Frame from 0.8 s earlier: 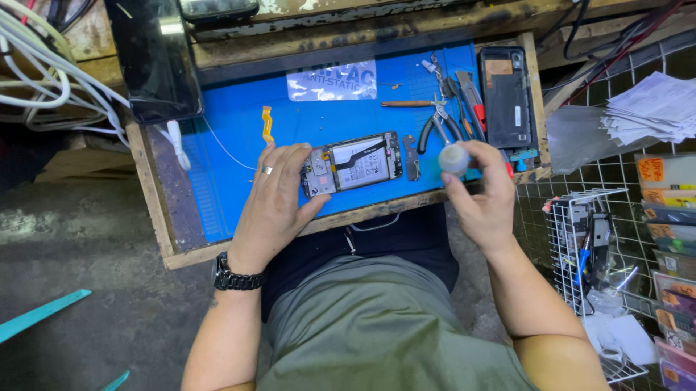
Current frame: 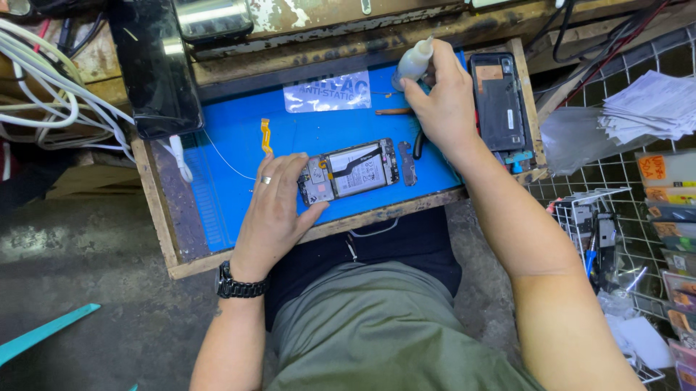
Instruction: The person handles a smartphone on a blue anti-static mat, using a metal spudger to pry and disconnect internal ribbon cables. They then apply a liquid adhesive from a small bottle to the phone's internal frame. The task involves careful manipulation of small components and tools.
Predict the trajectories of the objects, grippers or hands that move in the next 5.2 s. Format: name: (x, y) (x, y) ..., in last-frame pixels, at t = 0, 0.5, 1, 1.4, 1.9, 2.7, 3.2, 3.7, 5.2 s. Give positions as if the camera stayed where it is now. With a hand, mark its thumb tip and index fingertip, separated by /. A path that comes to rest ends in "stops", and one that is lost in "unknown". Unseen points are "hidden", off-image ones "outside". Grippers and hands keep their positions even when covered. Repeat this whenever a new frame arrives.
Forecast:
thin brown-handled spudger: (400, 111) (400, 111) (403, 115) (394, 152) (403, 167) (371, 153) (364, 149) (364, 145) (403, 138)
right hand: (403, 80)/(418, 52) (447, 119)/(447, 106) (409, 124)/(401, 109) (391, 161)/(393, 150) (395, 172)/(401, 166) (359, 152)/(368, 149) (352, 146)/(360, 144) (352, 143)/(360, 142) (390, 137)/(396, 138)

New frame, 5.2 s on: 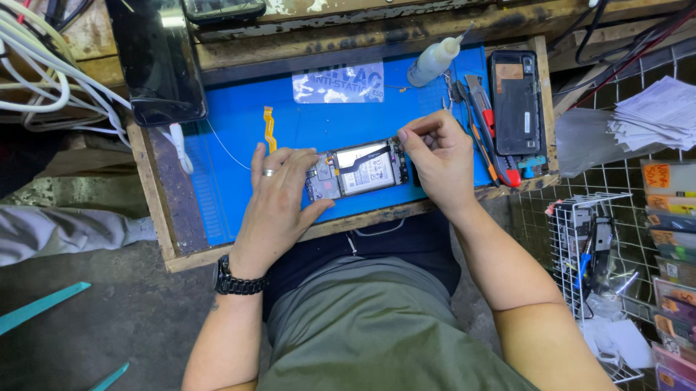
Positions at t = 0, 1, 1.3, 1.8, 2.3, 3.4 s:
thin brown-handled spudger: (415, 134) (459, 123) (475, 190) (454, 160) (438, 150) (446, 157)
right hand: (402, 132)/(408, 134) (449, 124)/(455, 123) (464, 192)/(466, 180) (441, 173)/(457, 146) (451, 157)/(461, 141) (478, 153)/(490, 145)

